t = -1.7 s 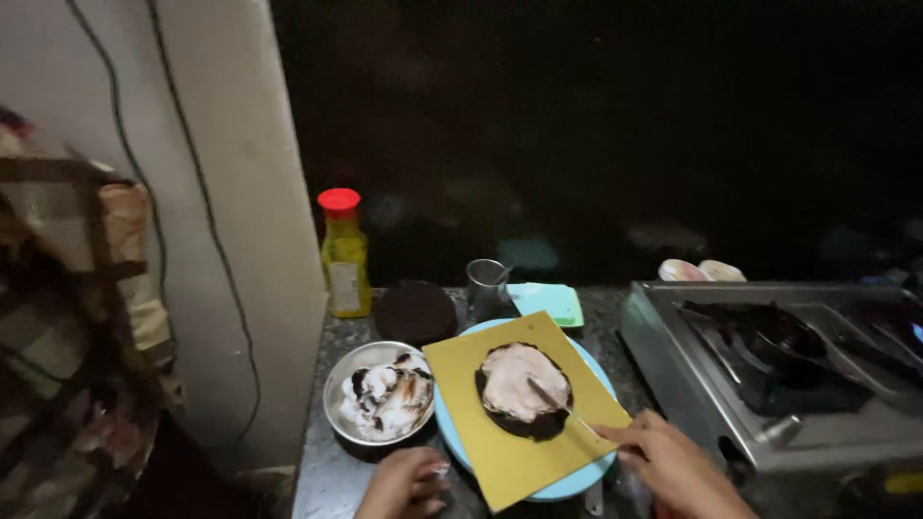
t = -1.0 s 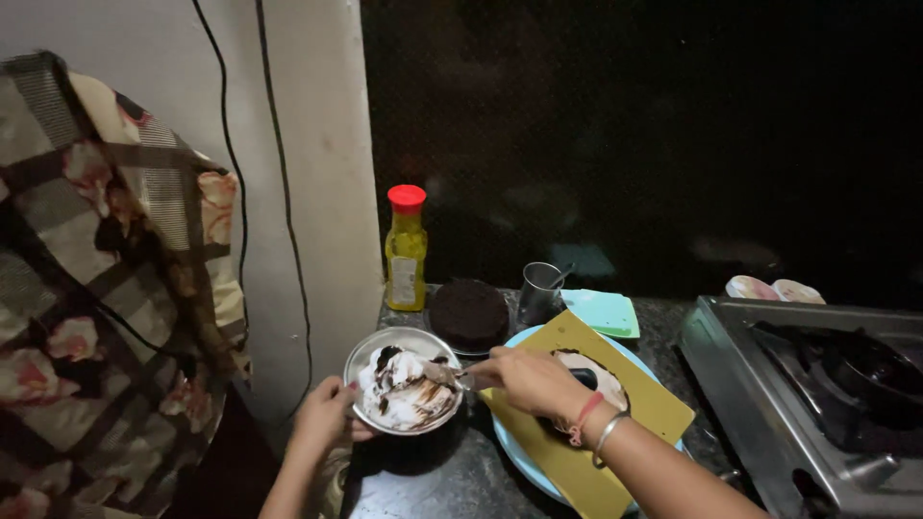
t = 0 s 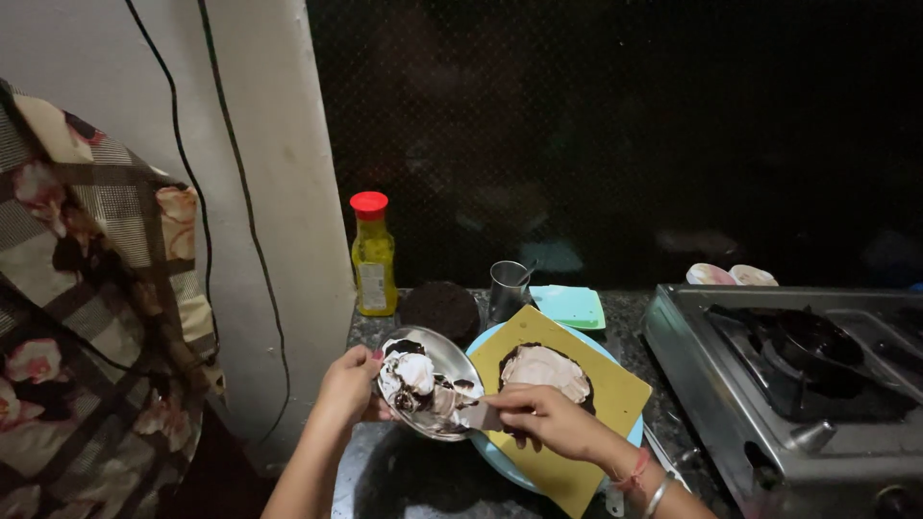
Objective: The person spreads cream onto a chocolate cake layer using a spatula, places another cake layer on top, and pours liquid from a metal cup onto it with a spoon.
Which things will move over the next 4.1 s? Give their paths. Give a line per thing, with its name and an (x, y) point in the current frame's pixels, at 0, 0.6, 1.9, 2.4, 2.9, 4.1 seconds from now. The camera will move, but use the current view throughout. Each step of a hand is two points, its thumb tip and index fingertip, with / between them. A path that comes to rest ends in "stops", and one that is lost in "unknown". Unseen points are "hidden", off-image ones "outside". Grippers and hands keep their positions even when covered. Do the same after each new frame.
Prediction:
metal icing spatula: (476, 415) (608, 379) (568, 413) (587, 408) (581, 431) (618, 420)
steel bowl of cream: (428, 382) (383, 381) (399, 398) stops
left hand: (377, 354)/(383, 367) (325, 398)/(335, 405) (364, 427)/(345, 430) (480, 455)/(482, 452) (463, 451)/(464, 440) (475, 483)/(477, 472)
right hand: (505, 417)/(480, 404) (632, 422)/(619, 390) (631, 466)/(582, 417) (629, 460)/(592, 418) (628, 475)/(590, 432) (656, 484)/(631, 450)

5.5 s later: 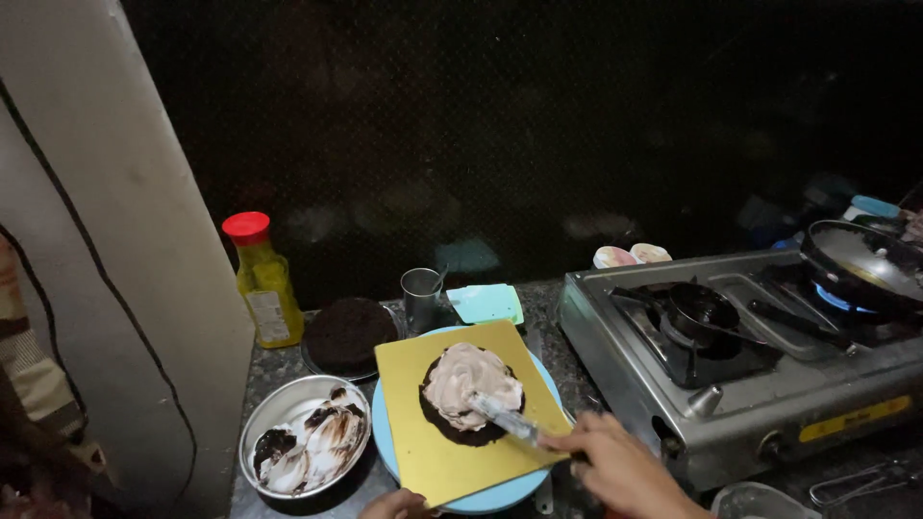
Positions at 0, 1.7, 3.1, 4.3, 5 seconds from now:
metal icing spatula: (516, 424) (502, 425) (527, 400) (553, 440) (549, 442)
right hand: (573, 455)/(546, 421) (563, 464)/(520, 435) (582, 449)/(542, 414) (588, 496)/(567, 462) (581, 497)/(562, 461)

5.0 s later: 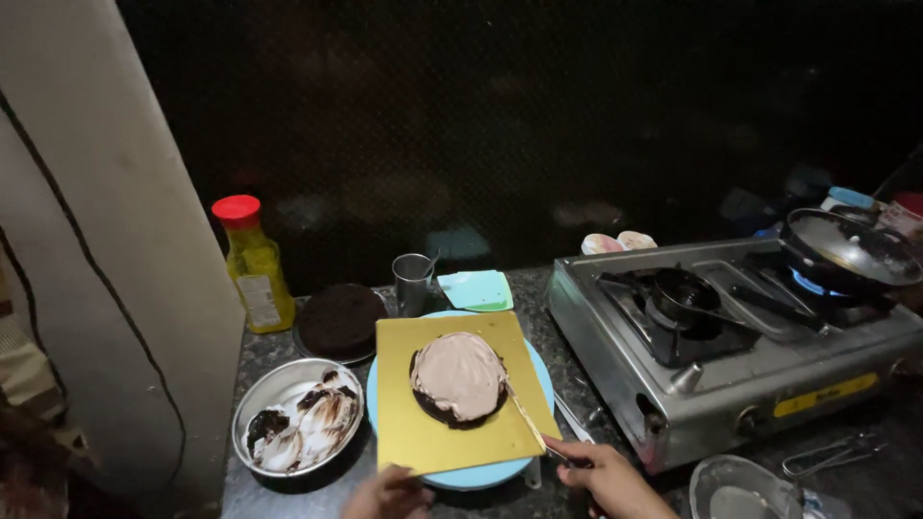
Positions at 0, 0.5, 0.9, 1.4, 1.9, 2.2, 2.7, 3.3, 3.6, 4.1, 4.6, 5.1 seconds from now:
metal icing spatula: (532, 427) (537, 438) (530, 395) (467, 405) (500, 400) (488, 377) (506, 385) (528, 395) (508, 372) (513, 397) (480, 399) (505, 395)
left hand: (409, 476)/(423, 473) (433, 507)/(436, 489) (399, 481)/(411, 459) (395, 456)/(407, 458) (409, 478)/(425, 472) (391, 457)/(401, 449) (399, 473)/(414, 462) (396, 453)/(407, 453) (408, 463)/(415, 460) (410, 477)/(420, 472) (393, 460)/(401, 457) (403, 487)/(411, 476)
right hand: (563, 479)/(545, 445) (578, 498)/(556, 463) (564, 460)/(541, 422) (536, 439)/(500, 411) (549, 438)/(518, 408) (515, 416)/(499, 390) (547, 432)/(522, 399) (580, 423)/(542, 405) (540, 411)/(519, 382) (546, 424)/(531, 403) (524, 422)/(504, 403) (558, 429)/(527, 404)

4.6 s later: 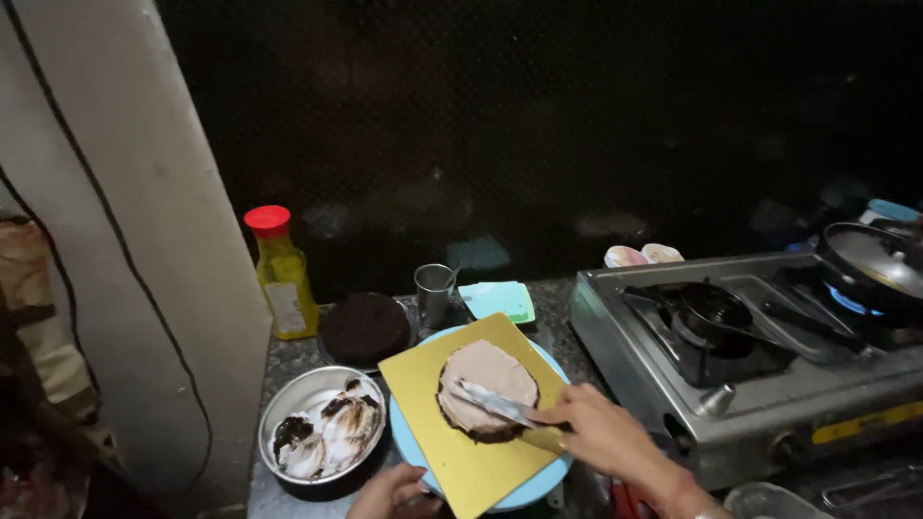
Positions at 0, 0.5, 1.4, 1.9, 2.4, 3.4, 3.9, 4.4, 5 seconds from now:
metal icing spatula: (505, 408) (530, 404) (516, 420) (500, 394) (572, 404) (571, 436) (573, 441) (560, 435) (541, 407)
left hand: (414, 467)/(421, 464) (423, 494)/(431, 483) (431, 483)/(441, 480) (438, 471)/(435, 466) (406, 461)/(423, 461) (454, 498)/(456, 489) outside/(450, 512) unknown
right hand: (550, 433)/(529, 412) (585, 440)/(552, 414) (576, 453)/(547, 421) (550, 433)/(517, 406) (606, 448)/(584, 418) (620, 492)/(591, 454) (615, 494)/(590, 455) (607, 494)/(581, 459) (592, 472)/(566, 432)

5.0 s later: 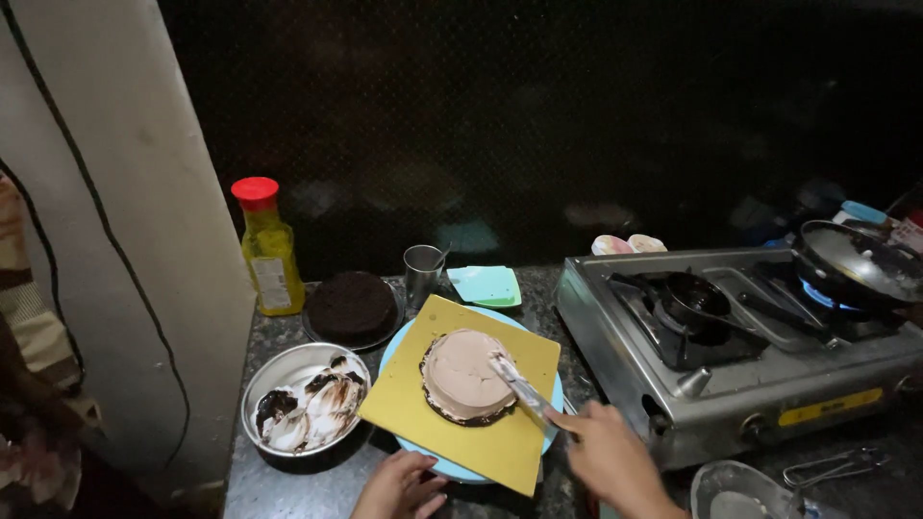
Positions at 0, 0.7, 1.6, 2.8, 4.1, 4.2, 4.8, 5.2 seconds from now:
metal icing spatula: (529, 395) (516, 360) (487, 392) (489, 381) (478, 376) (480, 403) (479, 388) (519, 420)
frosted chocolate cake layer: (470, 376) (464, 374) (462, 371) (466, 377) (449, 379) (450, 380) (447, 376) (442, 382)
gold square cake board: (466, 391) (465, 392) (461, 386) (466, 392) (450, 398) (447, 398) (447, 390) (441, 402)
light blue cake turntable: (470, 394) (466, 394) (464, 395) (461, 395) (446, 394) (447, 396) (448, 396) (445, 407)
left hand: (429, 463)/(431, 452) (409, 444)/(410, 445) (375, 427)/(385, 425) (372, 427)/(379, 426) (362, 413)/(375, 414) (357, 415)/(369, 414) (361, 408)/(374, 409) (313, 448)/(309, 450)
right hand: (577, 459)/(553, 420) (553, 412)/(523, 388) (555, 419)/(518, 394) (552, 413)/(515, 390) (537, 404)/(504, 382) (546, 414)/(507, 391) (542, 405)/(500, 386) (574, 428)/(548, 406)

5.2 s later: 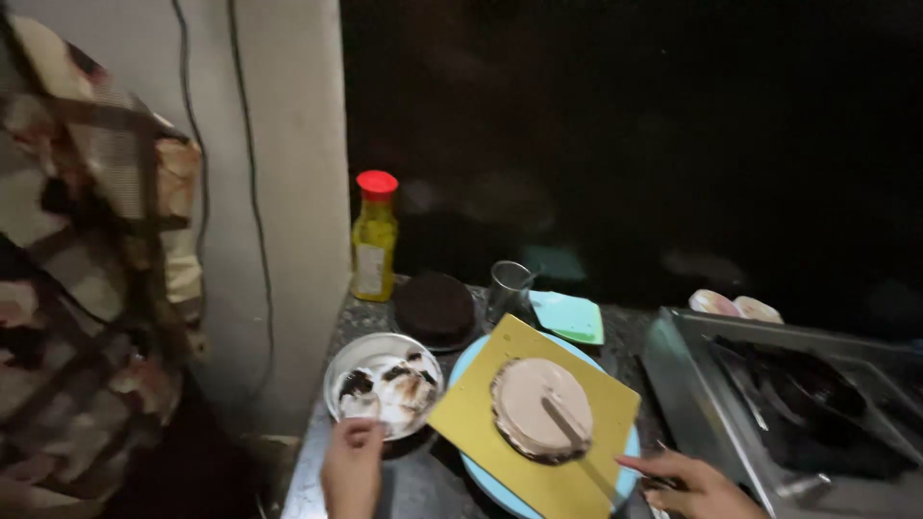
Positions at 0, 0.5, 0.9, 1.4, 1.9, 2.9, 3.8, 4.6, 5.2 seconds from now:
metal icing spatula: (588, 461) (446, 402) (424, 381) (467, 398) (572, 411) (598, 411) (585, 423) stops
steel bowl of cream: (382, 386) (375, 379) (365, 353) (404, 361) (372, 365) (388, 366) stops
frosted chocolate cake layer: (541, 409) (541, 409) (541, 409) (541, 409) (541, 409) (567, 411) (570, 405) (575, 405) (571, 396)
gold square cake board: (537, 420) (537, 420) (537, 420) (537, 420) (537, 420) (565, 426) (563, 416) (571, 424) (564, 410)
light blue cake turntable: (544, 425) (544, 425) (544, 425) (544, 425) (544, 425) (567, 429) (563, 423) stops
left hand: (384, 427)/(379, 428) (335, 401)/(339, 409) (318, 346)/(314, 350) (350, 346)/(356, 351) (320, 379)/(325, 384) (451, 434)/(465, 433) (434, 423)/(447, 435) (468, 439)/(467, 442) (447, 440)/(456, 448)
right hand: (651, 488)/(624, 455) (483, 412)/(465, 406) (454, 381)/(438, 377) (499, 405)/(479, 411) (629, 473)/(594, 437) (636, 464)/(613, 433) (628, 473)/(603, 434) (634, 462)/(605, 431) (634, 470)/(607, 433)

